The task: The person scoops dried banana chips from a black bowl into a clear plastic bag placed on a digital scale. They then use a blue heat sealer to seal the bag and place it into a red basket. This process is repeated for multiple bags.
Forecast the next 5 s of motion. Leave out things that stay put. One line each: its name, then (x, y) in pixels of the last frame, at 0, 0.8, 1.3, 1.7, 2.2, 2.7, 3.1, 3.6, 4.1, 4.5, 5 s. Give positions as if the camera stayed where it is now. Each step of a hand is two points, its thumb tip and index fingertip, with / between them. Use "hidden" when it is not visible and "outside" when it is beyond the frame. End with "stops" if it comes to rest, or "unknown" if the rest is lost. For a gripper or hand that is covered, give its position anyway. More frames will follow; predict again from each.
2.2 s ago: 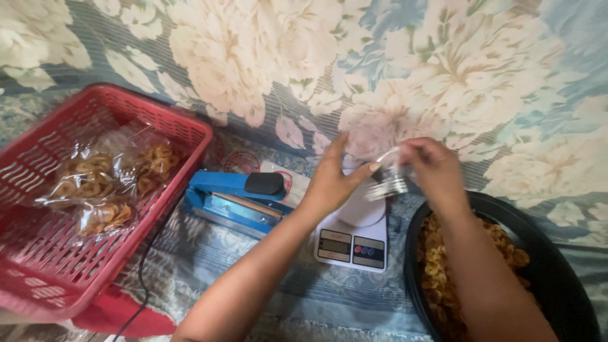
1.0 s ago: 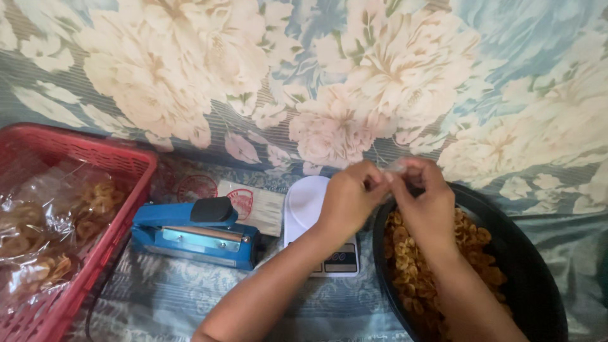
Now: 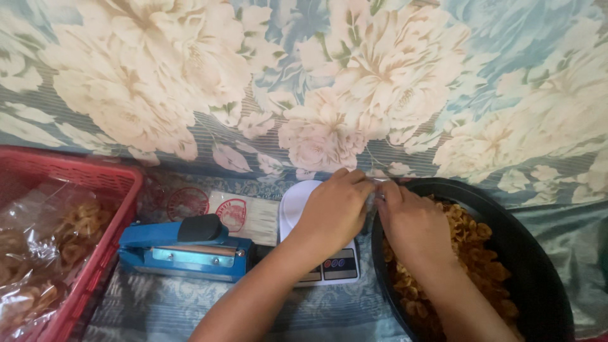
clear plastic bag: (377, 182) (368, 195) (364, 196) (364, 202) (365, 196) (358, 197) (362, 206) stops
left hand: (363, 204)/(372, 193) (358, 197)/(373, 188) (355, 199)/(358, 191) (342, 197)/(356, 184) (341, 191)/(358, 178) (339, 203)/(353, 188) (345, 207)/(361, 195) (346, 201)/(357, 193) (343, 200)/(356, 192) (348, 204)/(362, 191) (354, 206)/(363, 197)
right hand: (379, 206)/(384, 188) (369, 222)/(365, 214) (365, 232)/(358, 220) (473, 246)/(488, 251) (455, 249)/(457, 235) (434, 242)/(427, 225) (437, 217)/(434, 210) (430, 218)/(425, 209) (418, 247)/(414, 227) (428, 243)/(423, 236) (374, 204)/(371, 191)

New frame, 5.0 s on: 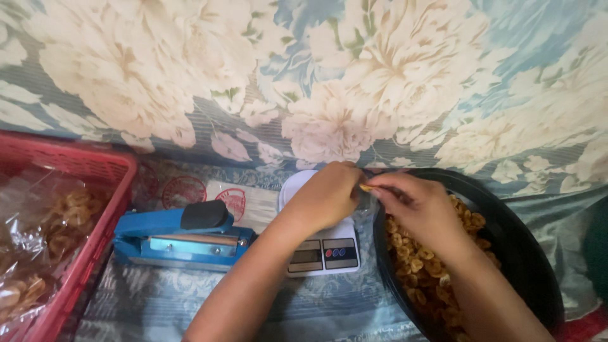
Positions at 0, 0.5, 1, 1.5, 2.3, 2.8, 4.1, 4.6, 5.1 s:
left hand: (354, 194)/(364, 185) (337, 183)/(358, 164) (353, 194)/(356, 191) (347, 187)/(354, 181) (353, 196)/(359, 193) (344, 190)/(352, 182) (345, 189)/(350, 184) (342, 188)/(351, 175) (347, 191)/(350, 186)
right hand: (375, 193)/(373, 180) (413, 233)/(404, 222) (429, 223)/(427, 213) (370, 207)/(367, 196) (418, 211)/(411, 193) (398, 240)/(399, 227) (408, 200)/(409, 193) (428, 222)/(419, 213) (420, 194)/(414, 178)

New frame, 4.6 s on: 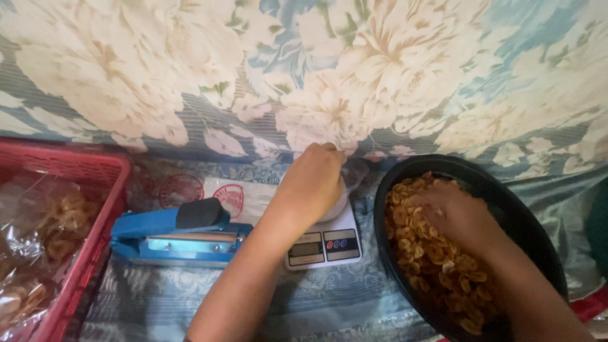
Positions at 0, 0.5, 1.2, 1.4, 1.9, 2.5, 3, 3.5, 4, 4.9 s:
left hand: (334, 178)/(343, 164) (339, 181)/(342, 176) (334, 174)/(342, 167) (339, 181)/(343, 176) (340, 177)/(342, 169) (342, 186)/(346, 178) (338, 178)/(346, 168) (343, 185)/(348, 179) (337, 182)/(345, 168) (344, 190)/(350, 181)
right hand: (424, 208)/(415, 200) (413, 181)/(407, 165) (434, 222)/(434, 213) (442, 207)/(440, 199) (424, 176)/(421, 163) (438, 190)/(433, 172) (438, 210)/(434, 195) (426, 178)/(425, 167) (451, 199)/(457, 194) (463, 217)/(467, 217)

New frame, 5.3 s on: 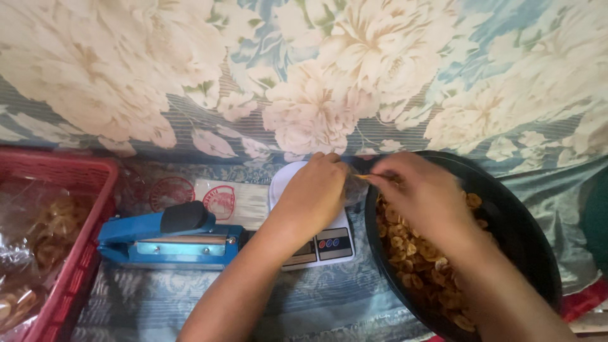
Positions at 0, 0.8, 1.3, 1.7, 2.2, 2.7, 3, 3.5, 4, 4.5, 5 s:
left hand: (337, 187)/(343, 179) (338, 185)/(342, 177) (336, 186)/(342, 171) (335, 183)/(342, 169) (340, 186)/(344, 170) (335, 183)/(343, 165) (339, 188)/(345, 167) (337, 185)/(345, 170) (338, 188)/(343, 180) (329, 183)/(336, 166) (337, 188)/(343, 177)
right hand: (372, 183)/(378, 173) (437, 280)/(448, 229) (441, 281)/(455, 235) (436, 279)/(453, 228) (426, 272)/(446, 233) (447, 244)/(460, 220) (452, 197)/(451, 183) (410, 222)/(410, 205) (418, 193)/(416, 181) (440, 179)/(440, 168) (430, 206)/(430, 200)

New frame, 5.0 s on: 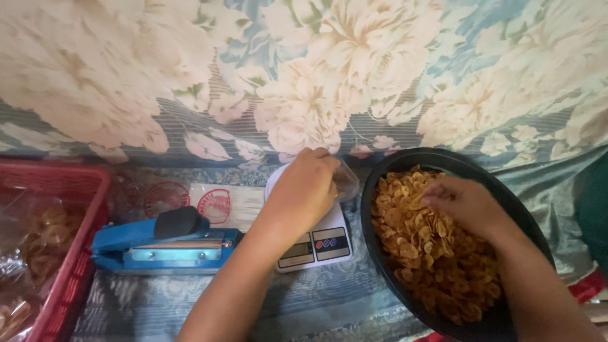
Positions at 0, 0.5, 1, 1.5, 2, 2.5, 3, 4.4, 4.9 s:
left hand: (330, 185)/(335, 173) (329, 184)/(336, 174) (327, 182)/(335, 169) (327, 183)/(332, 173) (327, 184)/(334, 171) (324, 178)/(333, 169) (326, 178)/(336, 165) (343, 198)/(346, 182) (330, 186)/(341, 172)
right hand: (424, 201)/(425, 195) (424, 188)/(425, 183) (405, 170)/(404, 160) (433, 189)/(434, 188) (430, 183)/(435, 180) (383, 156)/(383, 151) (429, 172)/(432, 171) (377, 188)/(375, 174) (431, 217)/(430, 214)

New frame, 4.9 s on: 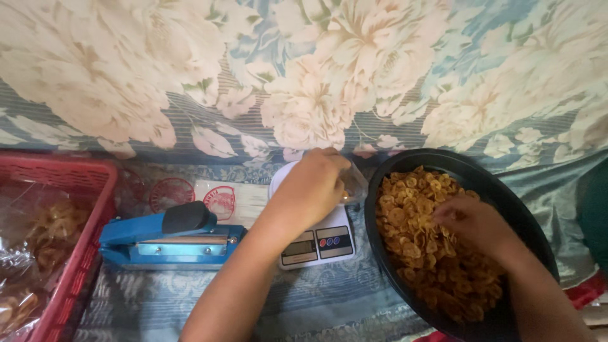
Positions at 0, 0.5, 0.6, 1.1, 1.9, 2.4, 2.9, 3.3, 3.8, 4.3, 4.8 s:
clear plastic bag: (351, 183) (354, 184) (349, 178) (353, 183) (350, 177) (350, 181) (339, 173) (344, 176) (345, 177) (348, 183) (363, 193)
left hand: (338, 184)/(349, 170) (345, 185)/(348, 176) (336, 178)/(344, 167) (339, 184)/(348, 171) (336, 178)/(347, 162) (341, 181)/(348, 170) (320, 165)/(340, 146) (327, 171)/(341, 155) (328, 172)/(341, 157) (336, 181)/(344, 166) (352, 192)/(364, 179)
right hand: (436, 218)/(434, 215) (385, 187)/(388, 173) (400, 201)/(404, 193) (425, 203)/(425, 197) (392, 233)/(393, 224) (365, 175)/(362, 161) (431, 264)/(447, 206) (441, 233)/(445, 209) (448, 201)/(447, 185) (424, 226)/(432, 225) (380, 186)/(381, 171)

